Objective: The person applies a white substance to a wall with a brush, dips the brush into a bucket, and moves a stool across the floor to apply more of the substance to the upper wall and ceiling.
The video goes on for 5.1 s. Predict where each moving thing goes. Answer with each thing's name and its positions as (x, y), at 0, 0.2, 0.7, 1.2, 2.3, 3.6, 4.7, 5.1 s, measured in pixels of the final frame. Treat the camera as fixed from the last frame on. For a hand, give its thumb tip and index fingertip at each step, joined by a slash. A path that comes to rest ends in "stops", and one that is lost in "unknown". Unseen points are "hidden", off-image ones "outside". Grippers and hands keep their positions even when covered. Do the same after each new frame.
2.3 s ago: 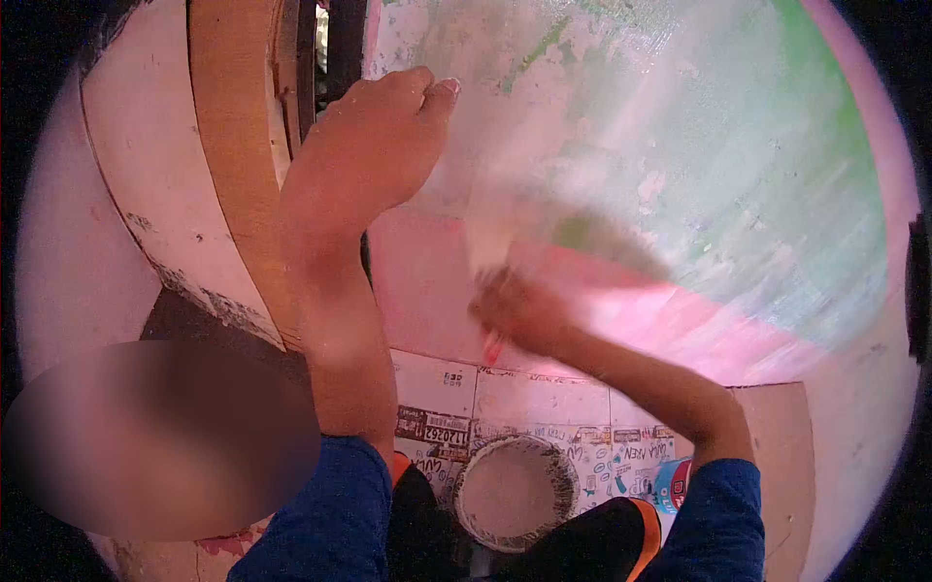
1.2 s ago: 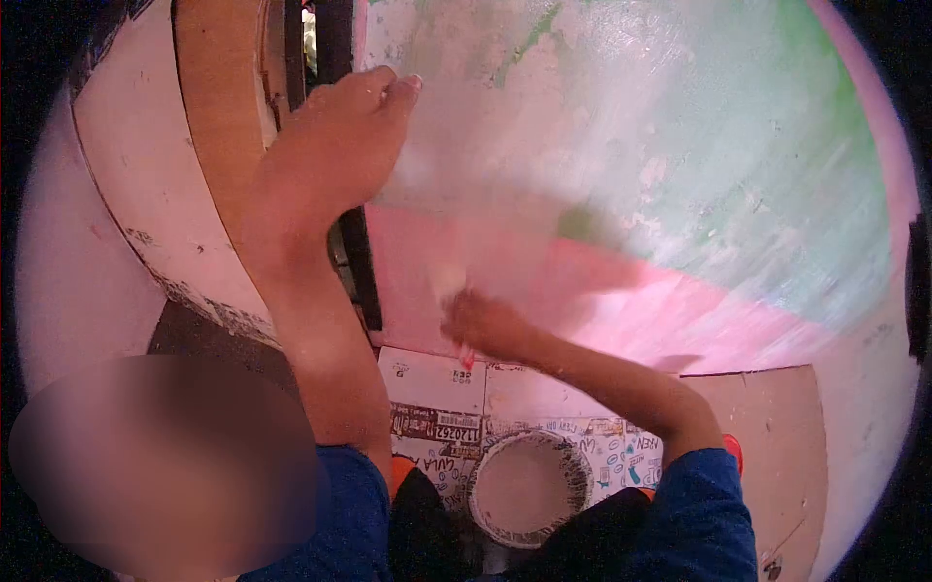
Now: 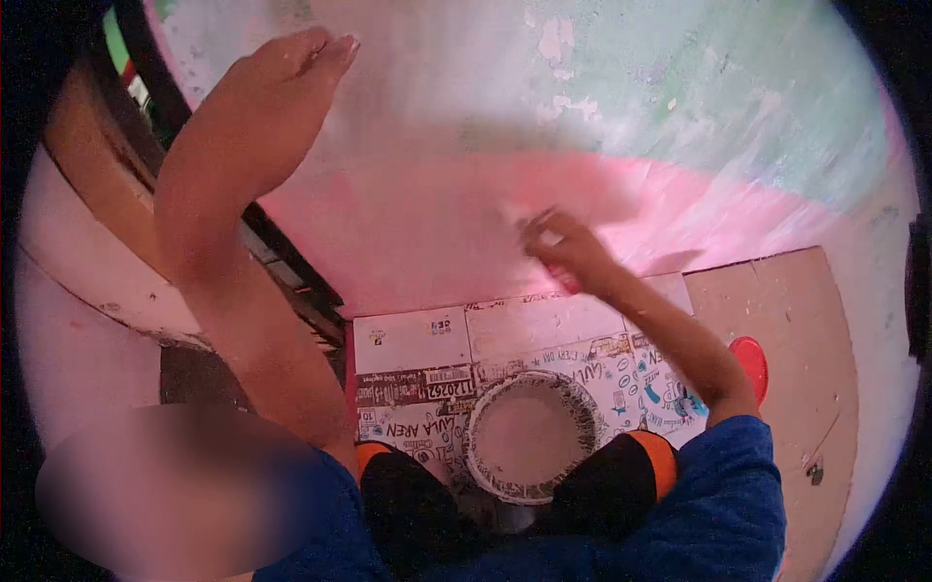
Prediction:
red-handled paintbrush: (536, 240) (618, 180) (598, 359) (598, 369) hidden (149, 71) (188, 2) (465, 108)
left hand: (348, 54)/(323, 56) (373, 63)/(349, 66) (457, 66)/(416, 87) (496, 43)/(438, 80) (131, 53)/(122, 56) unknown
right hand: (542, 253)/(532, 244) (602, 196)/(603, 187) (590, 375)/(596, 371) (607, 367)/(599, 358) unknown

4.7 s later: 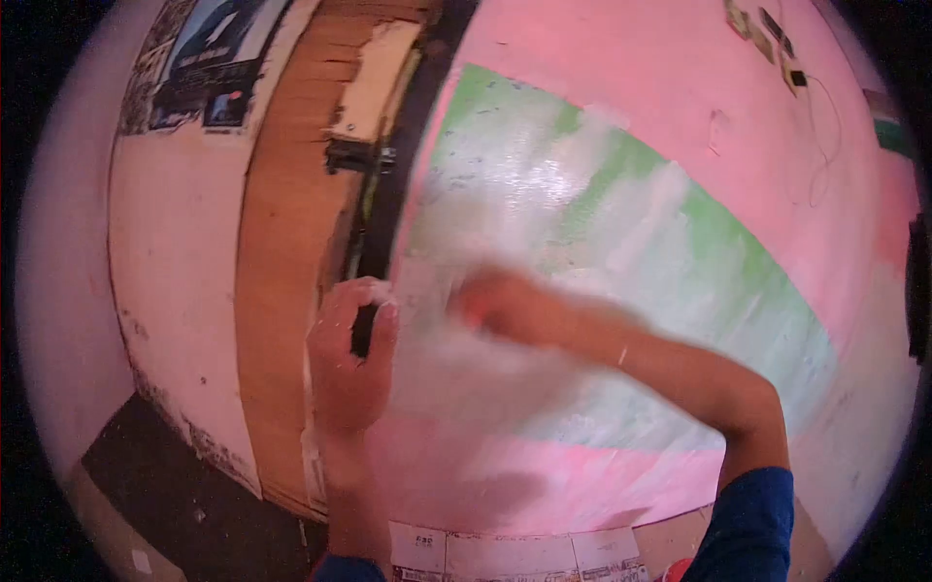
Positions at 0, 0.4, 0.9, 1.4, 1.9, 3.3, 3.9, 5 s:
red-handled paintbrush: (466, 306) (554, 429) (551, 427) (628, 428) hidden (453, 265) (409, 389) (523, 450)
left hand: (388, 308)/(379, 298) (492, 337)/(487, 328) (553, 357)/(542, 344) (604, 390)/(595, 375) (590, 403)/(580, 390) (364, 294)/(359, 291) (336, 292)/(333, 288) (497, 328)/(485, 316)
right hand: (480, 324)/(470, 316) (568, 414)/(548, 410) (561, 401)/(549, 400) (628, 440)/(623, 428) outside (444, 288)/(446, 273) (420, 385)/(394, 378) (532, 463)/(519, 453)

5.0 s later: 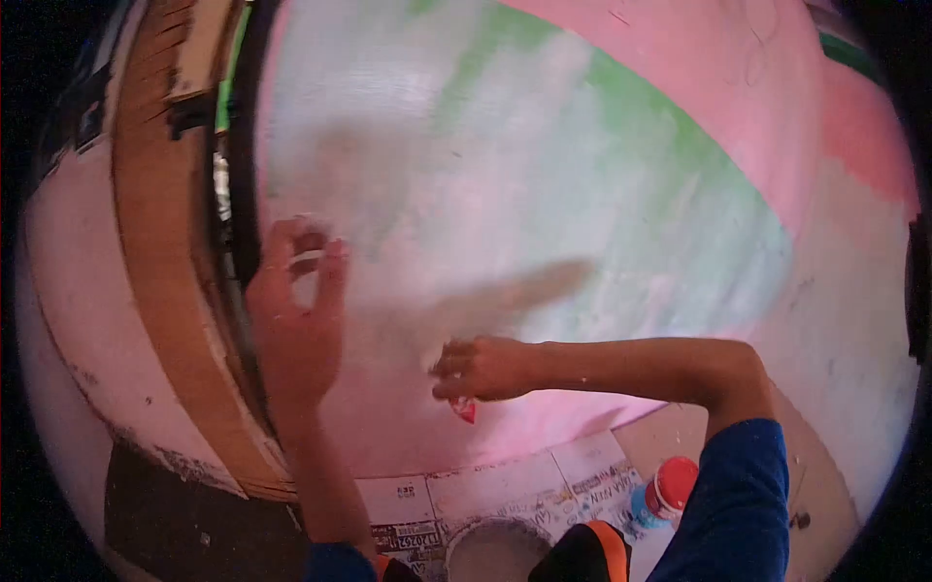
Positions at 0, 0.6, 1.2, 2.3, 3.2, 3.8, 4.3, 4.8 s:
red-handled paintbrush: (449, 381) (535, 452) (570, 493) (807, 495) hidden hidden hidden hidden
white-crusted paint bucket: (498, 559) (498, 559) (498, 559) (612, 524) hidden hidden hidden hidden
left hand: (339, 245)/(327, 236) (496, 287)/(493, 271) (491, 505)/(482, 480) (654, 483)/(648, 498) unknown
right hand: (463, 394)/(445, 386) (535, 462)/(523, 451) (564, 504)/(562, 497) (812, 497)/(814, 500) unknown

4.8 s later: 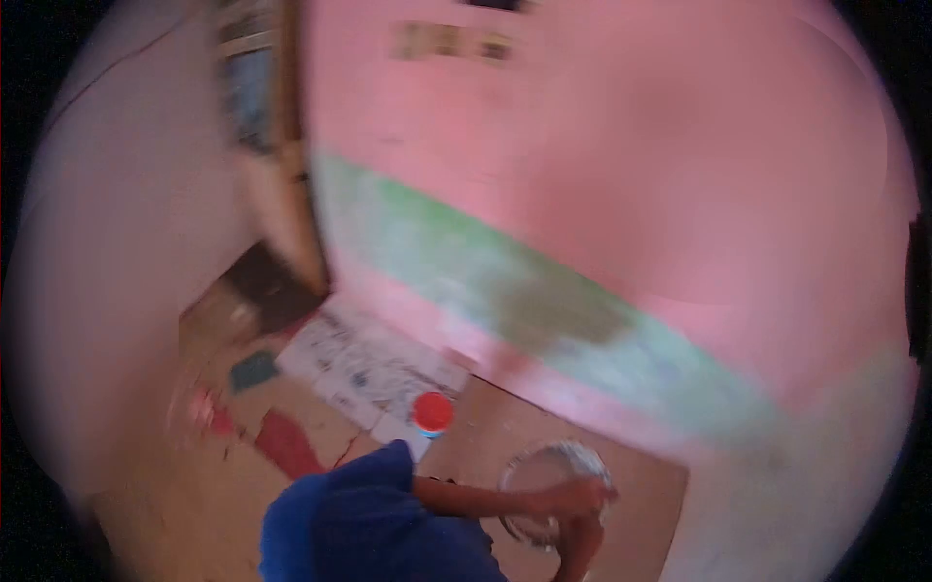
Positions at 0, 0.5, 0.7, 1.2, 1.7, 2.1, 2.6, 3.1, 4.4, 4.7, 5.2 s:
white-crusted paint bucket: (555, 492) (467, 445) (404, 443) (305, 548) (167, 580) hidden hidden hidden hidden hidden hidden
left hand: (600, 503)/(615, 495) (541, 443)/(527, 453) (458, 410)/(454, 430) (283, 516)/(305, 514) (143, 560)/(151, 555) unknown
right hand: (559, 512)/(574, 511) (486, 460)/(499, 447) (458, 472)/(463, 457) (355, 530)/(356, 516) (191, 560)/(191, 551) unknown

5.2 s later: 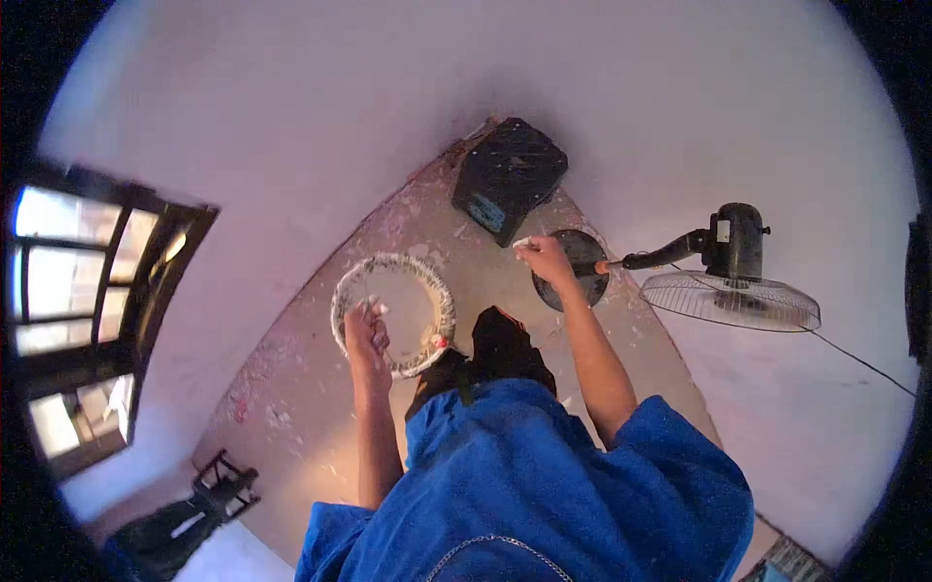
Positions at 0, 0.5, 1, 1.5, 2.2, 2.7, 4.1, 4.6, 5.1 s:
red-handled paintbrush: (438, 342) (441, 270) (441, 264) (456, 305) (563, 519) (743, 554) hidden hidden outside
white-crusted paint bucket: (393, 314) (406, 244) (407, 237) (456, 250) (625, 483) (766, 537) (738, 581) outside outside
black plastic stool: (510, 178) (519, 164) (514, 189) (571, 314) outside outside outside outside outside
left hand: (355, 305)/(375, 297) (367, 276)/(367, 277) (348, 258)/(368, 256) (415, 213)/(429, 222) (681, 451)/(669, 440) (789, 523)/(778, 523) (751, 576)/(746, 576) outside outside
right hand: (518, 248)/(521, 246) (505, 175)/(516, 165) (500, 225)/(514, 211) (539, 351)/(557, 332) (505, 578)/outside outside outside outside outside

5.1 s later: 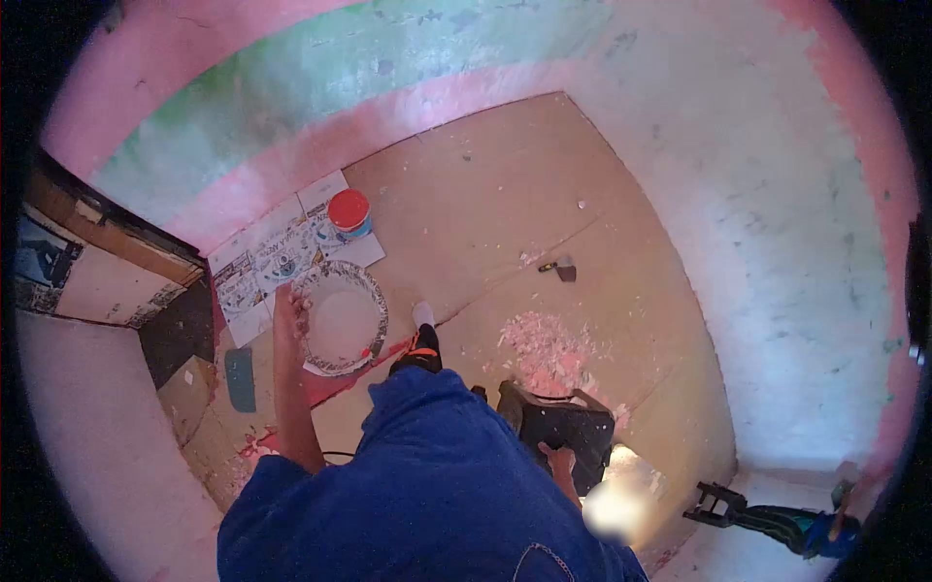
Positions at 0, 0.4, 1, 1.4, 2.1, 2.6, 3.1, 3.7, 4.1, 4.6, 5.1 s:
red-handled paintbrush: (364, 354) (395, 197) (405, 155) (388, 145) (377, 124) (385, 111) (396, 94) (500, 187) (483, 124) (502, 104) (464, 50)
white-crusted paint bucket: (338, 317) (368, 167) (366, 142) (351, 138) (343, 104) (332, 70) (365, 67) (454, 153) (426, 91) (438, 46) outside
black plastic stool: (559, 434) (586, 326) (537, 199) (479, 167) (492, 169) (522, 209) (523, 217) (501, 208) (461, 224) stops
left hand: (285, 285)/(301, 290) (324, 152)/(336, 162) (313, 138)/(323, 144) (308, 152)/(323, 158) (280, 83)/(300, 94) (293, 50)/(306, 56) (314, 55)/(324, 69) (391, 147)/(411, 153) (324, 68)/(354, 80) outside/(363, 14) outside
right hand: (540, 446)/(557, 455) (570, 308)/(592, 310) (533, 194)/(541, 179) (483, 153)/(482, 142) (517, 140)/(519, 130) (519, 156)/(542, 169) (514, 180)/(534, 173) (505, 190)/(516, 175) (541, 263)/(555, 279) (533, 340)/(534, 349) (491, 309)/(502, 310)

